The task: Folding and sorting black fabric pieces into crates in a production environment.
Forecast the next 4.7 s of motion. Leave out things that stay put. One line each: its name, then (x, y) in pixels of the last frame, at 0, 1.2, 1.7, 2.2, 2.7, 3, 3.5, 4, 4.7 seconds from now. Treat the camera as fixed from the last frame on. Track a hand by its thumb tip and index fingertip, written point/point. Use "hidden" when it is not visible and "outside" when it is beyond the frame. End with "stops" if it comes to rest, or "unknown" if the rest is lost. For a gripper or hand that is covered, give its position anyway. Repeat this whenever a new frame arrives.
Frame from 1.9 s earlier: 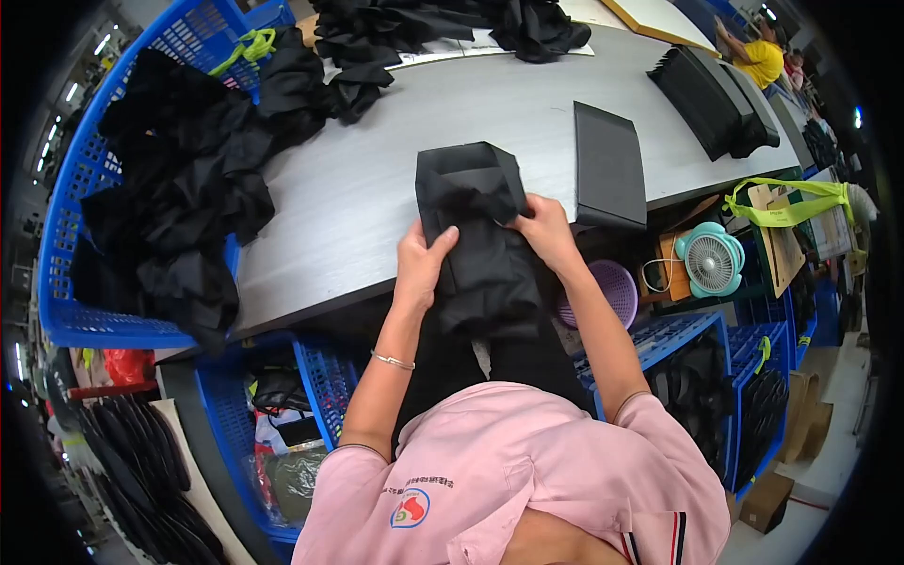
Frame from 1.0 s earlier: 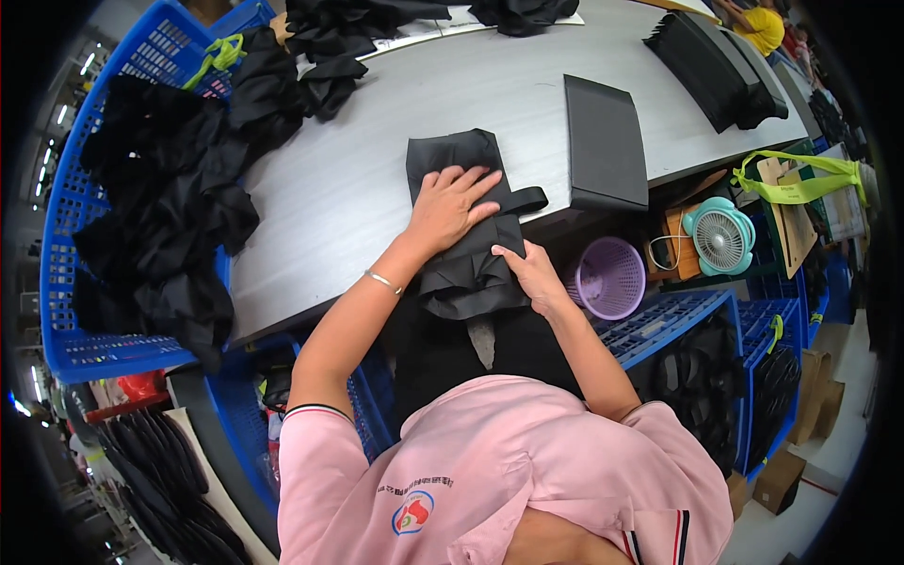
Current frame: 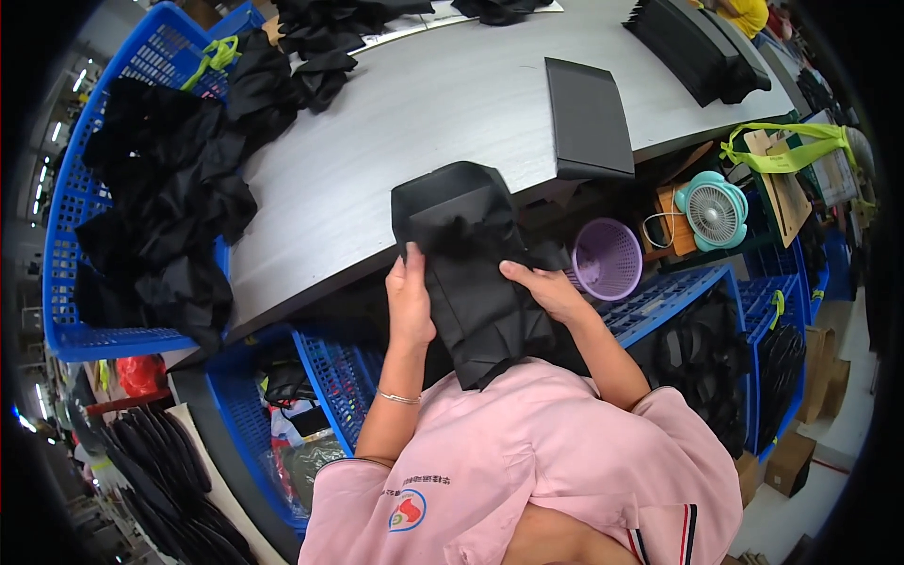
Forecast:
black fabric sleeve with strap: (472, 271) (489, 272) (480, 271) (453, 199) (458, 205) (456, 201) (453, 207) (447, 206) (480, 279)
left hand: (414, 250)/(435, 238) (458, 264)/(467, 254) (458, 263)/(467, 256) (342, 228)/(391, 217) (425, 283)/(431, 285) (425, 276)/(429, 282) (424, 286)/(427, 295) (433, 275)/(433, 263) (434, 282)/(447, 267)
right hand: (503, 265)/(499, 249) (516, 179)/(520, 173) (501, 199)/(512, 192) (504, 134)/(511, 137) (512, 135)/(512, 137) (508, 135)/(512, 138) (495, 139)/(510, 141) (559, 169)/(550, 164) (533, 281)/(521, 279)

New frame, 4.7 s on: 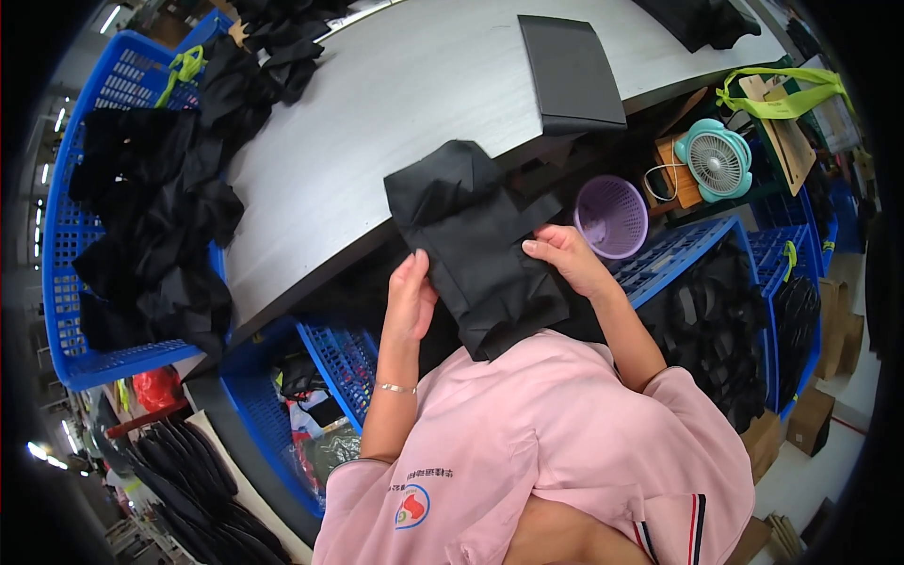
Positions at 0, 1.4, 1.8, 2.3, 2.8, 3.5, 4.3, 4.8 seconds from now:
black fabric sleeve with strap: (475, 249) (468, 218) (460, 215) (462, 237) (441, 221) (480, 205) hidden hidden
left hand: (426, 257)/(440, 241) (442, 245)/(453, 229) (465, 254)/(464, 249) (440, 242)/(453, 231) (421, 231)/(429, 220) (446, 223)/(455, 218) (465, 238)/(472, 227) (310, 116)/(300, 107)
right hand: (530, 245)/(517, 245) (507, 205)/(506, 189) (497, 199)/(513, 201) (494, 209)/(518, 244) (521, 238)/(520, 191) (528, 259)/(525, 242) (659, 392)/(659, 402) (602, 285)/(605, 273)

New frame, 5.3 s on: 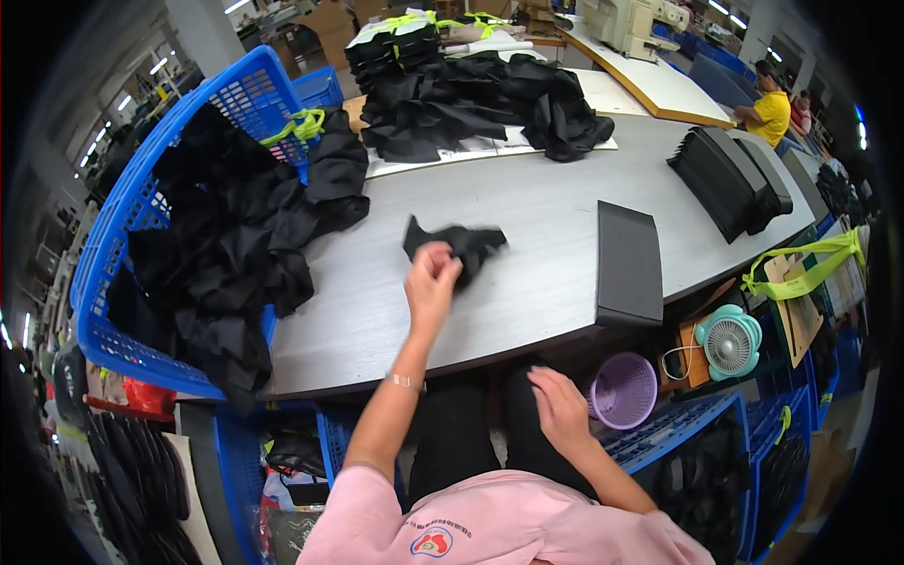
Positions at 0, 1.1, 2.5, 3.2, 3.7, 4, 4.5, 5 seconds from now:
black fabric sleeve with strap: (455, 250) (535, 408) (516, 451) (528, 464) (447, 420) (450, 424) (500, 422) (475, 413)
left hand: (457, 264)/(447, 253) (570, 501)/(576, 496) (466, 368)/(487, 381) (554, 438)/(577, 435) (436, 317)/(434, 294) (445, 328)/(450, 307) (471, 394)/(489, 379) (451, 397)/(468, 382)
right hand: (539, 391)/(535, 376) (474, 357)/(476, 351) (540, 400)/(536, 406) (454, 411)/(468, 427) (507, 409)/(500, 409) (506, 397)/(512, 380) (545, 340)/(532, 345) (529, 386)/(526, 370)

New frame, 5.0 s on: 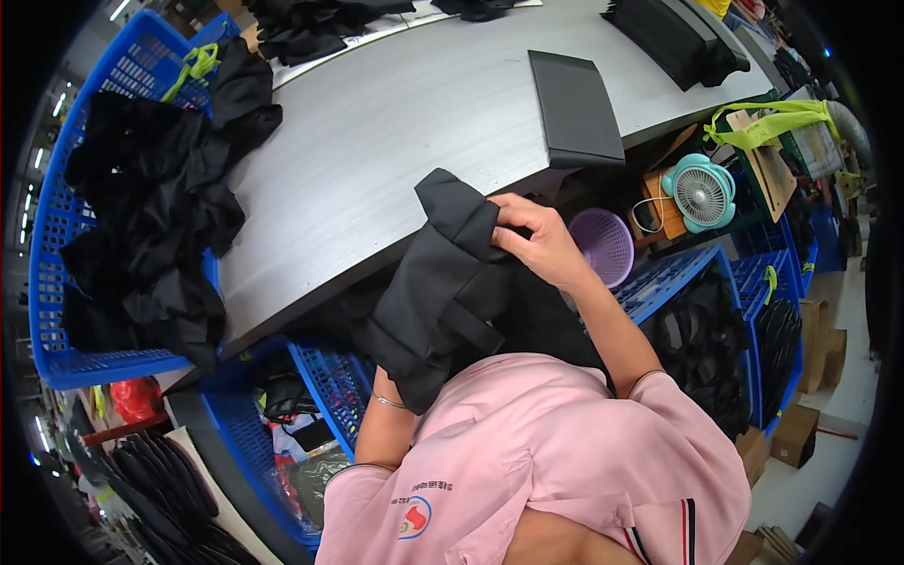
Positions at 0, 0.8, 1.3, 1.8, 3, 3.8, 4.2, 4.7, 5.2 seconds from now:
black fabric sleeve with strap: (441, 290) (416, 157) (428, 159) (418, 158) (431, 133) stops
dark gray stiffener panel: (575, 109) (575, 109) (575, 109) (575, 109) (576, 103) (483, 202) (455, 260) (423, 277) (408, 268)
left hand: (412, 280)/(428, 261) (366, 218)/(344, 203) (423, 194)/(430, 187) (474, 220)/(463, 211) (412, 190)/(376, 161) (506, 252)/(500, 200) (465, 267)/(460, 210) (364, 286)/(405, 210) (367, 273)/(381, 214)
right hand: (491, 242)/(482, 226) (496, 171)/(493, 163) (469, 188)/(468, 176) (461, 200)/(461, 171) (540, 123)/(563, 116) (544, 271)/(545, 261) (534, 301)/(537, 296) (514, 323)/(502, 312) (526, 319)/(509, 317)

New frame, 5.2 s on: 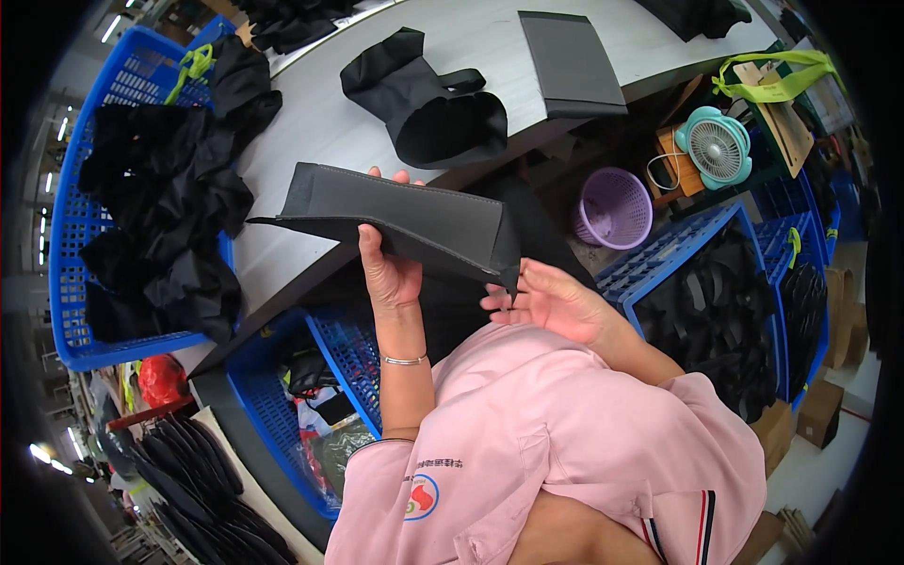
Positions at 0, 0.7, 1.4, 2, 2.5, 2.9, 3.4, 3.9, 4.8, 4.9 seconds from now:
black fabric sleeve with strap: (424, 102) (424, 102) (470, 96) (518, 135) (504, 150) (500, 149) (490, 116) (478, 123) (462, 142) (459, 139)
dark gray stiffener panel: (398, 222) (477, 215) hidden hidden hidden hidden hidden hidden hidden hidden
left hand: (359, 230)/(377, 177) (509, 227)/(495, 199) (512, 195)/(524, 183) (522, 234)/(483, 172) (507, 233)/(507, 177) (500, 233)/(496, 178) (451, 217)/(436, 181) (456, 213)/(464, 204) (451, 238)/(442, 240) (436, 224)/(432, 222)
right hand: (527, 270)/(511, 270) (518, 273)/(517, 235) (507, 191)/(508, 176) (542, 153)/(513, 135) (542, 166)/(513, 158) (525, 161)/(502, 159) (485, 142)/(480, 127) (463, 191)/(461, 173) (459, 220)/(457, 204) (454, 216)/(453, 200)

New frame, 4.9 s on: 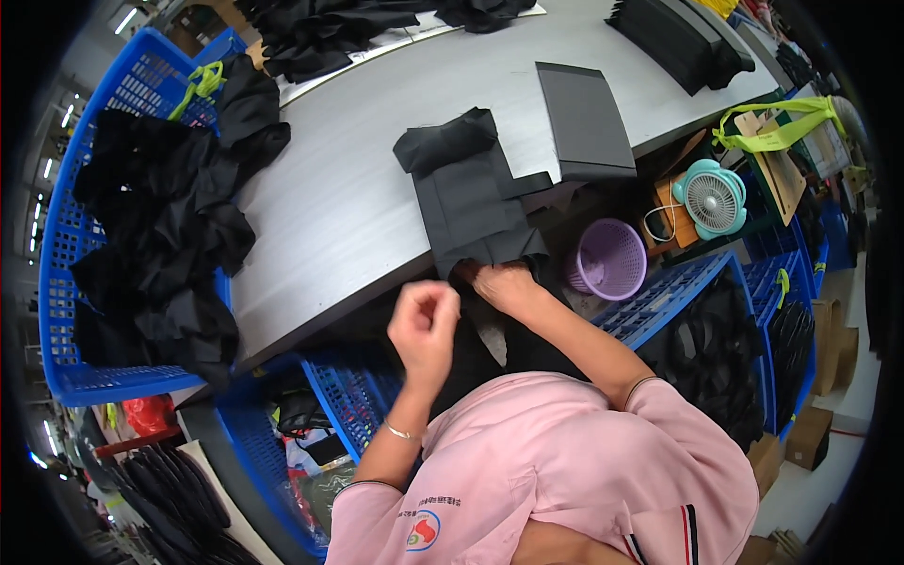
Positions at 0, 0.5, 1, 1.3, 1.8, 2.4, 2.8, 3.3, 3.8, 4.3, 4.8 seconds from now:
black fabric sleeve with strap: (470, 195) (456, 221) (482, 255) (487, 284) (473, 297) (669, 351) hidden hidden hidden hidden hidden
black fabric sleeve: hidden hidden hidden hidden hidden hidden (213, 234) (206, 232) (362, 204) (423, 207) (453, 220)
left hand: (448, 287)/(445, 285) (454, 180)/(431, 145) (488, 225)/(455, 170) (430, 270)/(420, 255) (397, 246)/(425, 236) (508, 270)/(511, 258) (371, 239)/(375, 229) (238, 240)/(232, 237) (406, 251)/(403, 250) (432, 262)/(420, 265) (439, 226)/(451, 201)
right hand: (461, 273)/(460, 256) (463, 296)/(467, 286) (511, 259)/(507, 246) (521, 288)/(518, 274) (551, 349)/(540, 346) (657, 388)/(656, 381) (654, 386)/(653, 393) (626, 319)/(637, 307) (453, 240)/(465, 200) (498, 190)/(495, 178) (502, 263)/(488, 249)

